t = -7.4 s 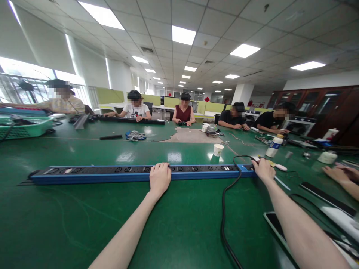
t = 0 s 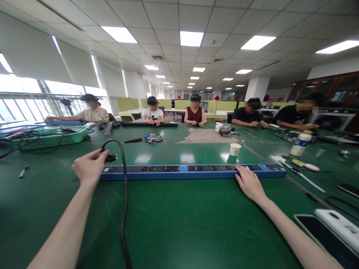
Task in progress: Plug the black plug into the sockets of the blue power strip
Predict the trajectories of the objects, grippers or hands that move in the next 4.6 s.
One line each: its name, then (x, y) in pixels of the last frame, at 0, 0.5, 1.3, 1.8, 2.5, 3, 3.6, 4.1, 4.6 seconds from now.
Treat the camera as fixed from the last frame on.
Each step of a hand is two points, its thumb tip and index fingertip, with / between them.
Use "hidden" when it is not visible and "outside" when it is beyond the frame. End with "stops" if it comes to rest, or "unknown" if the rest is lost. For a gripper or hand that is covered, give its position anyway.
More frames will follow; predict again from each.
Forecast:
black plug with cord: (110, 158) (122, 164) (125, 165) (126, 164) (133, 163) (134, 164) (141, 156) (148, 166) (155, 166)
left hand: (110, 151)/(102, 149) (129, 160)/(127, 158) (132, 163)/(130, 160) (131, 161)/(127, 161) (138, 161)/(133, 163) (140, 162)/(135, 164) (145, 155)/(145, 151) (150, 161)/(152, 161) (159, 162)/(157, 161)

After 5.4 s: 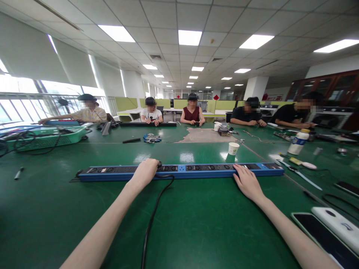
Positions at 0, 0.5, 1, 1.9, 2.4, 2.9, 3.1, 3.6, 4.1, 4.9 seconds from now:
black plug with cord: (158, 164) (157, 165) (156, 166) (158, 165) (180, 165) (182, 167) (186, 167) (183, 165) stops
left hand: (157, 166)/(158, 170) (158, 167)/(158, 170) (156, 169)/(157, 170) (159, 164)/(157, 163) (182, 166)/(182, 161) (185, 166)/(183, 170) (188, 166)/(187, 170) (187, 164)/(184, 166) (183, 164)/(180, 164) (183, 165)/(180, 165)

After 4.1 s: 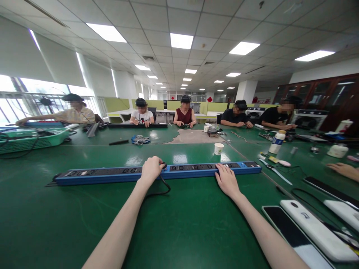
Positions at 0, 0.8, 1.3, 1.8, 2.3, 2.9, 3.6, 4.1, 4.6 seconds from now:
black plug with cord: (163, 165) (163, 166) (166, 168) (170, 154) (186, 165) (190, 166) (187, 150) (196, 162) (202, 166)
left hand: (164, 165)/(161, 164) (164, 165)/(162, 165) (167, 166)/(165, 166) (172, 154)/(170, 149) (188, 165)/(189, 164) (192, 166)/(191, 169) (190, 153)/(186, 145) (182, 158)/(195, 156) (191, 155)/(192, 151)
right hand: (218, 173)/(216, 165) (218, 173)/(216, 165) (218, 173)/(215, 165) (217, 173)/(215, 165) (218, 173)/(215, 165) (219, 173)/(216, 165) (218, 173)/(215, 165) (211, 152)/(204, 155) (197, 155)/(192, 156)

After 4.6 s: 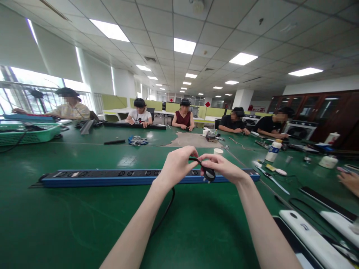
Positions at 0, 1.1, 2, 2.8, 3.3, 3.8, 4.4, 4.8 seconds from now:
black plug with cord: (209, 174) (206, 168) (206, 167) (221, 169) (230, 164) (223, 170) (217, 171) (218, 172)
left hand: (197, 161)/(198, 157) (181, 166)/(181, 167) (173, 172)/(176, 169) stops
right hand: (204, 162)/(197, 163) (205, 162)/(204, 162) (198, 163)/(199, 167) (216, 160)/(216, 164) (224, 160)/(224, 160) (223, 164)/(220, 167) (221, 174)/(219, 170) (218, 169)/(218, 167)

